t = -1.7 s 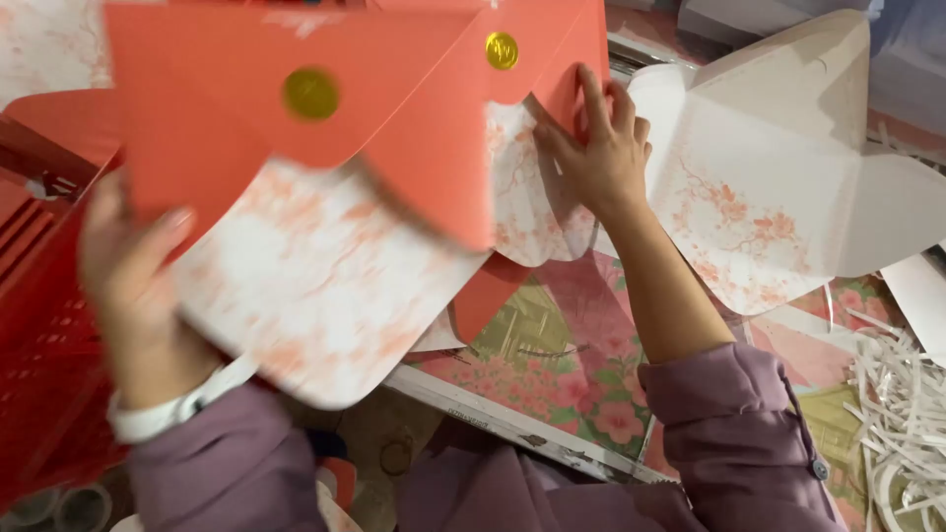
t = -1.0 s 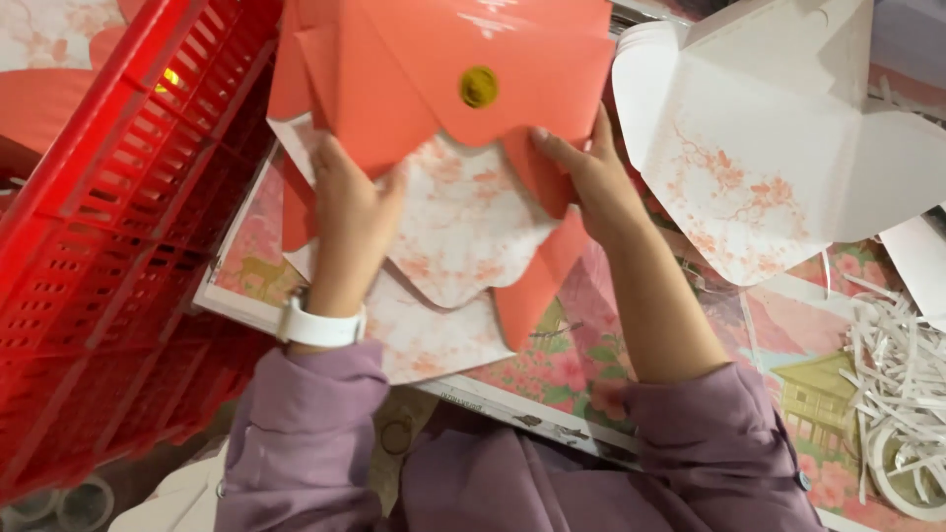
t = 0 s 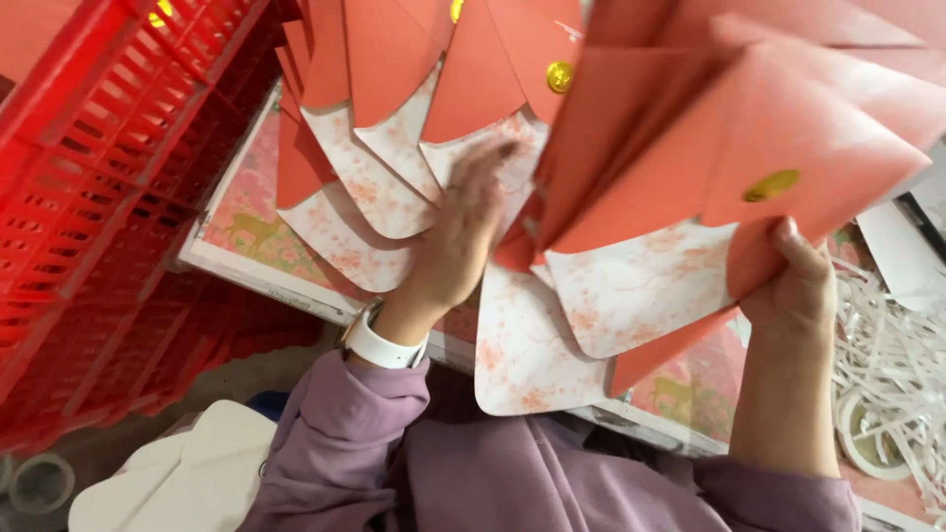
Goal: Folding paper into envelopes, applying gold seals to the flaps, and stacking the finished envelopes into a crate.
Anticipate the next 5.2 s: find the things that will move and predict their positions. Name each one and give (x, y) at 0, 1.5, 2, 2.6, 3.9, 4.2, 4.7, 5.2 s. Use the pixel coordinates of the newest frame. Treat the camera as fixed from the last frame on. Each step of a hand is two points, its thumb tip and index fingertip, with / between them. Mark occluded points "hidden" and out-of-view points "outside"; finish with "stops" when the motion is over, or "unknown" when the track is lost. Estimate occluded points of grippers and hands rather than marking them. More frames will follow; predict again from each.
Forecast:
stack of red envelopes with gold seals: (695, 199) (757, 240) (808, 243) (704, 246) (748, 289) (855, 258) (731, 302) (773, 326)
stack of red envelopes with gold seals: (406, 118) (455, 119) (455, 109) stops
left hand: (494, 187)/(519, 143) (478, 109)/(424, 62) (401, 83)/(360, 51) (572, 217)/(554, 154) (779, 266)/(894, 161) (939, 289)/(910, 153) (716, 303)/(696, 153) (681, 372)/(668, 196)
right hand: (779, 223)/(784, 167) (809, 299)/(812, 258) (871, 320)/(862, 281) (806, 310)/(812, 282) (828, 324)/outside outside (809, 359)/(817, 304) (770, 391)/(784, 366)

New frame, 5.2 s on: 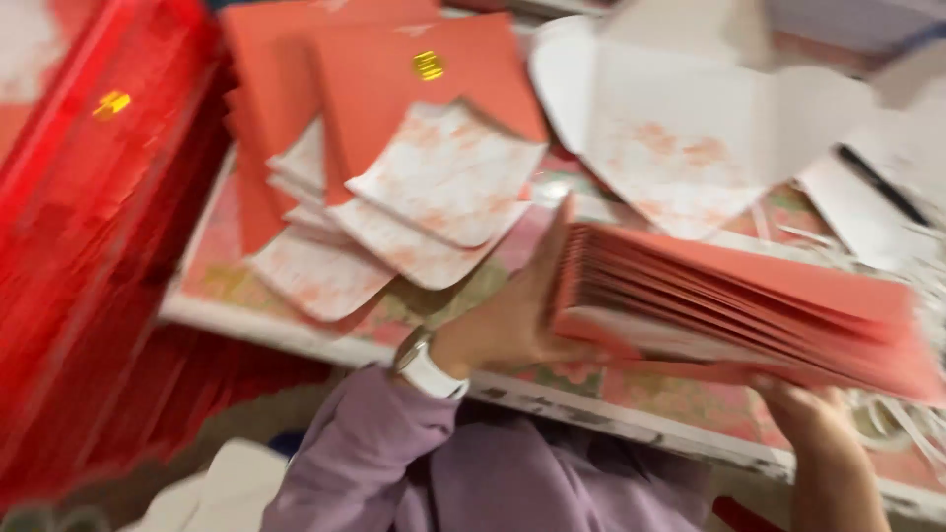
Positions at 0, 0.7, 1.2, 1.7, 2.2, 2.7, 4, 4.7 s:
stack of red envelopes with gold seals: (732, 307) (690, 274) (604, 273) (41, 33) outside stops
stack of red envelopes with gold seals: (387, 148) (387, 148) (387, 148) (387, 148) (380, 140) (362, 147) (637, 180) (674, 189)
left hand: (604, 361)/(567, 197) (594, 328)/(570, 238) (519, 256)/(486, 114) unknown
right hand: (753, 373)/(765, 347) (787, 330)/(776, 319) unknown

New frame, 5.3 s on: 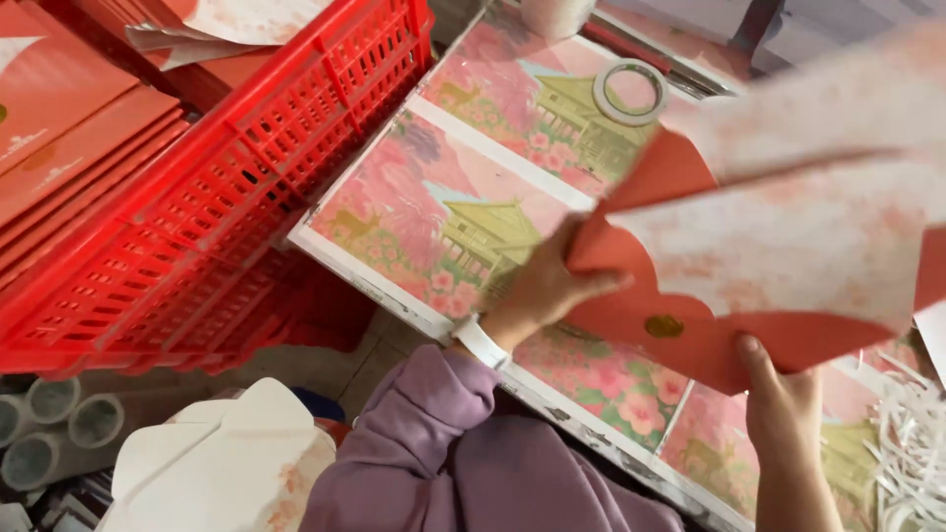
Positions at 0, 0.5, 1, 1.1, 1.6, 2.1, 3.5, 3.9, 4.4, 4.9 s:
stack of unfolded white floral envelope blanks: (838, 181) (838, 181) (838, 181) (838, 181) (785, 228) (768, 247) (760, 253) (756, 255) (765, 254) (770, 254)
right hand: (745, 335)/(753, 328) (720, 383)/(705, 353) (915, 395)/(902, 367) (932, 371)/(918, 346) (881, 149)/(899, 155) (860, 157)/(869, 171) (858, 156)/(860, 156) (862, 151)/(861, 151) (870, 184)/(870, 180) (831, 213)/(846, 205)

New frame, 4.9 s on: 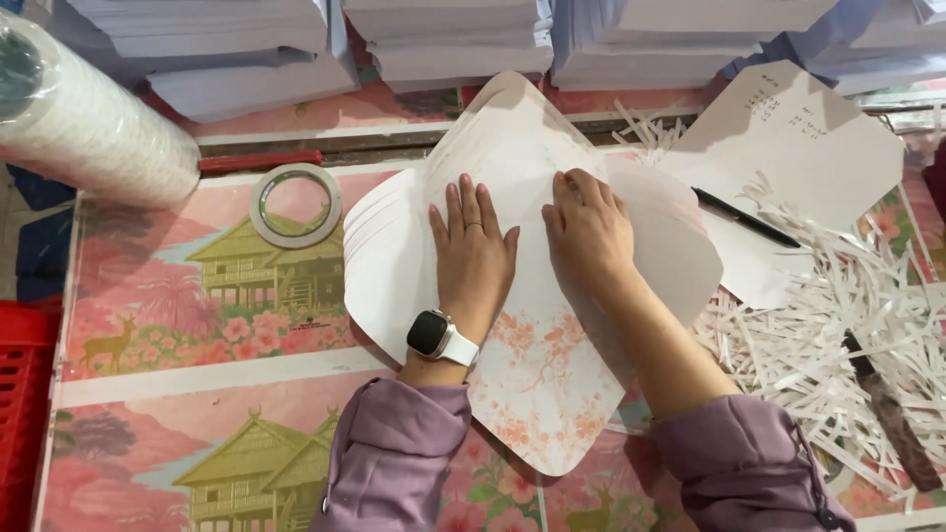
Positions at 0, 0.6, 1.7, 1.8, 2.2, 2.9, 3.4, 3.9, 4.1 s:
stack of unfolded white floral envelope blanks: (529, 273) (532, 275) (534, 290) (535, 293) (534, 295) (541, 310) (540, 319) stops
left hand: (516, 228)/(482, 189) (516, 235)/(483, 204) (511, 240)/(493, 197) (511, 246)/(493, 203) (513, 249)/(492, 198) (531, 268)/(493, 217) (540, 287)/(494, 233) (543, 299)/(497, 240) (542, 299)/(497, 240)
right hand: (549, 204)/(561, 179) (571, 173)/(585, 175) (552, 205)/(560, 184) (555, 207)/(561, 190) (553, 201)/(562, 182) (565, 202)/(573, 173) (565, 202)/(568, 181) (555, 215)/(567, 190) (556, 196)/(566, 170)

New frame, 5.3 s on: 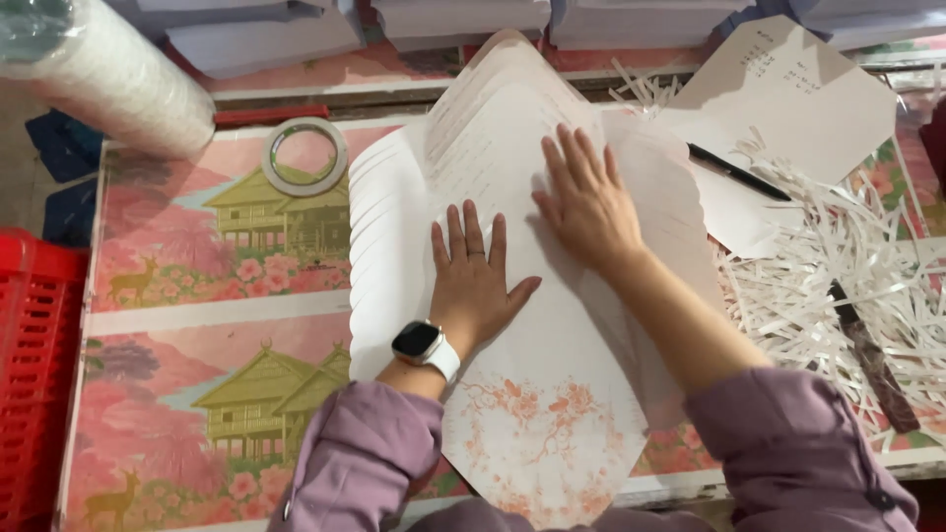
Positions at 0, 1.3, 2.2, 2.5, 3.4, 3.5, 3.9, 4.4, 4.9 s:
left hand: (541, 277)/(497, 219) (522, 226)/(488, 183) (522, 242)/(489, 200) (523, 253)/(491, 211) (526, 265)/(491, 222) stops
right hand: (535, 194)/(544, 139) (541, 152)/(555, 128) (536, 138)/(554, 114) (536, 147)/(554, 126) (534, 138)/(557, 114) (546, 124)/(561, 107) (560, 111)/(561, 102) stops

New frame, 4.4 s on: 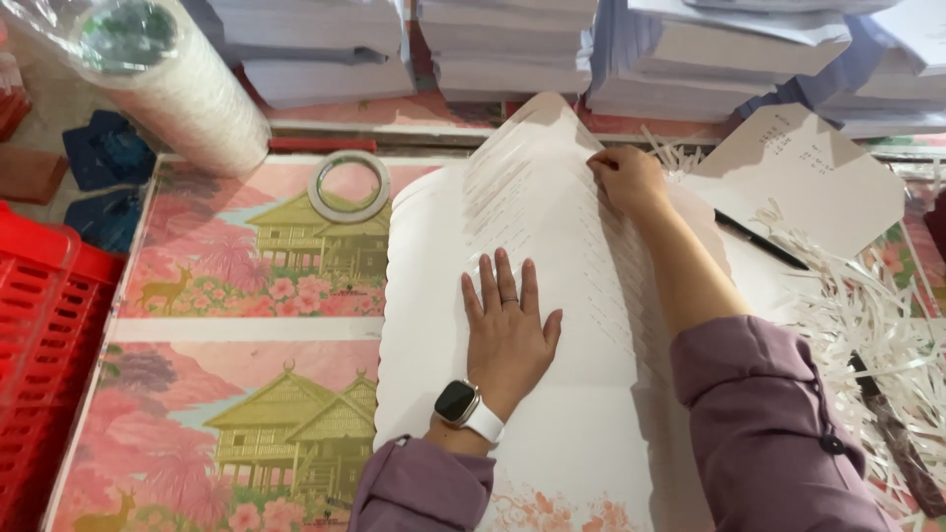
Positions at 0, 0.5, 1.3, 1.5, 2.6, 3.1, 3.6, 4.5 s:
stack of unfolded white floral envelope blanks: (553, 332) (559, 329) (555, 340) (559, 340) (556, 336) (553, 342) (554, 347) (553, 362)
left hand: (559, 310)/(529, 265) (558, 311)/(528, 264) (556, 312)/(522, 265) (557, 311)/(524, 265) (554, 310)/(522, 266) (555, 323)/(524, 278) (557, 339)/(525, 287) (560, 362)/(527, 308)

